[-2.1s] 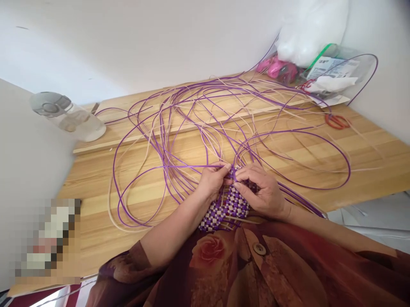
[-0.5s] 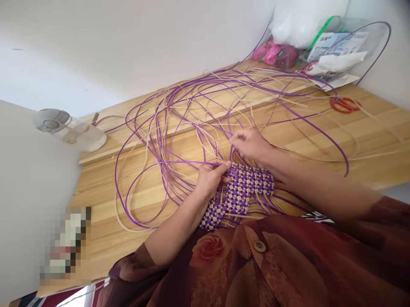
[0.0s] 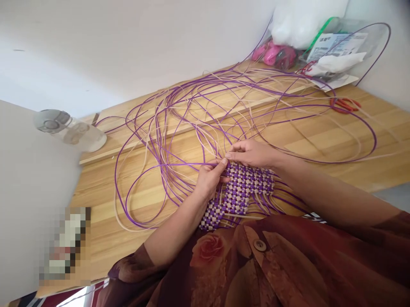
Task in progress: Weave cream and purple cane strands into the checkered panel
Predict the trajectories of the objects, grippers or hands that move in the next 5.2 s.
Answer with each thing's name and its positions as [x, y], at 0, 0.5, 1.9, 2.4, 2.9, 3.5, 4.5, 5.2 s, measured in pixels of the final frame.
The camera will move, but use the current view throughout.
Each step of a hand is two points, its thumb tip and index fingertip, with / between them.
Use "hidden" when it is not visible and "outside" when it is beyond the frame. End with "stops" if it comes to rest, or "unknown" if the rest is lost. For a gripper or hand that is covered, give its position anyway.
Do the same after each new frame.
long purple cane strand: [327, 114] [327, 114] [350, 119] [361, 126] [353, 126] hidden hidden hidden
right hand: [224, 159]/[233, 162] [226, 142]/[234, 151] [233, 149]/[241, 159] [234, 170]/[225, 168] [229, 159]/[225, 159] [233, 143]/[234, 150] [237, 161]/[245, 166] [235, 166]/[245, 172]

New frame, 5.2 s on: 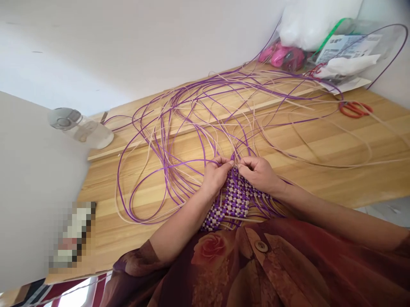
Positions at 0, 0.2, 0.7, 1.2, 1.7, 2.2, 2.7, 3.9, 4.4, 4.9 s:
long cream cane strand: hidden hidden hidden hidden hidden hidden hidden [228, 159] [205, 152] [184, 146]
right hand: [238, 167]/[248, 174] [240, 168]/[250, 175] [237, 190]/[242, 190] [256, 186]/[254, 188] [236, 160]/[236, 163] unknown

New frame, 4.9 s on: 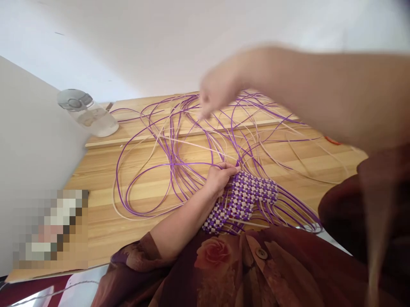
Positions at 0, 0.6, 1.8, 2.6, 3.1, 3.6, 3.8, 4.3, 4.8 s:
long cream cane strand: [195, 146] [187, 152] [167, 147] [125, 204] [126, 203] [120, 205] [120, 206] [123, 202] [127, 198]
left hand: [243, 168]/[236, 172] [244, 169]/[238, 166] [243, 166]/[235, 171] [244, 168]/[236, 160] [241, 164]/[236, 169] [240, 163]/[232, 171] [240, 162]/[232, 171] [240, 163]/[232, 172] [236, 163]/[228, 172]
right hand: [207, 117]/[219, 119] [225, 165]/[225, 168] [145, 109]/[155, 124] [219, 167]/[221, 168] [228, 172]/[230, 170] [237, 173]/[239, 174] [237, 173]/[239, 173] [243, 187]/[247, 188] [245, 186]/[250, 191]

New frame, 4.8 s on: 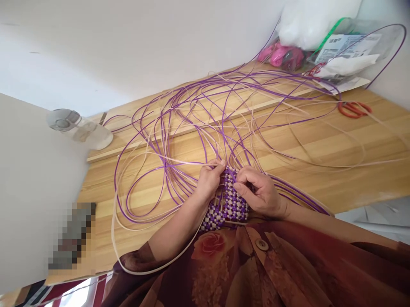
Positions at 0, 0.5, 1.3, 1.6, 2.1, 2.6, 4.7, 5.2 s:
purple and cream checkered woven panel: [231, 200] [232, 204] [232, 209] [236, 199] [236, 198] [236, 196] [224, 199] [229, 195]
long cream cane strand: [114, 215] [116, 215] [113, 221] [112, 220] [111, 217] [111, 217] [79, 174] hidden
long purple cane strand: hidden hidden hidden [233, 160] [253, 110] [248, 112] hidden hidden
left hand: [228, 160]/[221, 171] [231, 165]/[228, 171] [233, 166]/[231, 171] [234, 164]/[231, 167] [235, 162]/[228, 170] [232, 160]/[227, 171] [72, 135]/[72, 129] [232, 225]/[224, 192]
right hand: [236, 186]/[243, 191] [230, 180]/[236, 186] [230, 188]/[236, 192] [228, 159]/[234, 163] [248, 107]/[252, 116] [246, 108]/[249, 114] [229, 187]/[228, 163] [230, 182]/[227, 160]

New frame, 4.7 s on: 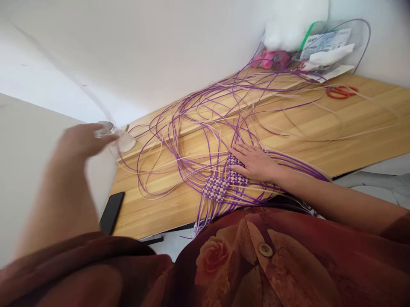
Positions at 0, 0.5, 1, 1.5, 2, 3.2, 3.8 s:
purple and cream checkered woven panel: [227, 177] [231, 173] [231, 168] [227, 160] [232, 158] [225, 155] [216, 159]
left hand: [114, 129]/[113, 127] [234, 195]/[226, 171] [230, 189]/[226, 169] [225, 177]/[223, 162] [239, 171]/[230, 154] [222, 159]/[216, 147] [175, 164]/[173, 158]
right hand: [230, 166]/[228, 148] [231, 161]/[227, 146] [242, 173]/[243, 150] [238, 167]/[236, 146] [242, 163]/[237, 146] [222, 161]/[226, 139] [224, 157]/[226, 137]

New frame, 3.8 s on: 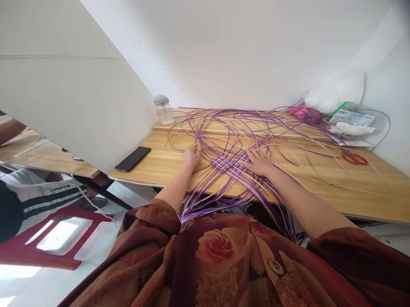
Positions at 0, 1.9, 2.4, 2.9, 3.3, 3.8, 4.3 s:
left hand: [201, 148]/[200, 144] [167, 94]/[164, 89] [178, 104]/[179, 102] unknown

